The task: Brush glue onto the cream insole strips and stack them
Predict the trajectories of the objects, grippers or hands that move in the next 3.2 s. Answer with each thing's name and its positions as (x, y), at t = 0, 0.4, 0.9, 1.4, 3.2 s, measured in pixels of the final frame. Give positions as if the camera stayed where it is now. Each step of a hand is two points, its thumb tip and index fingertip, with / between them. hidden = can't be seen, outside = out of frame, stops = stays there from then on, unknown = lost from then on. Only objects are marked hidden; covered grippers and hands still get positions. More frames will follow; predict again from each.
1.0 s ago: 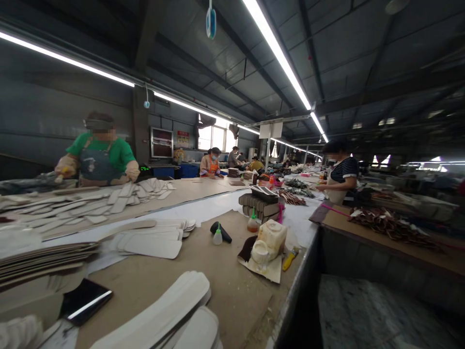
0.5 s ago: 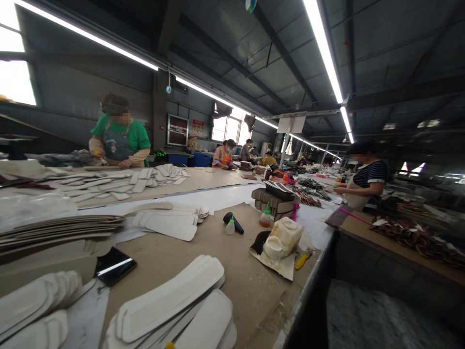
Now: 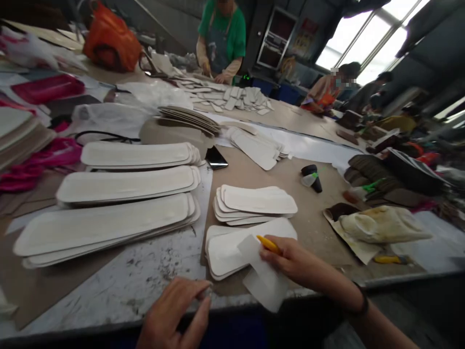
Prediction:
yellow utility knife: (269, 244) (238, 238) (228, 239) (237, 243) (302, 227)
thin translucent white strip: (263, 269) (247, 261) (241, 258) (242, 260) (250, 246)
left hand: (204, 300)/(212, 289) (206, 279)/(214, 268) (207, 274)/(217, 258) (208, 270)/(214, 258) (209, 280)/(219, 262)
right hand: (261, 250)/(268, 260) (236, 251)/(248, 250) (231, 246)/(234, 244) (243, 249)/(246, 246) (296, 228)/(295, 231)

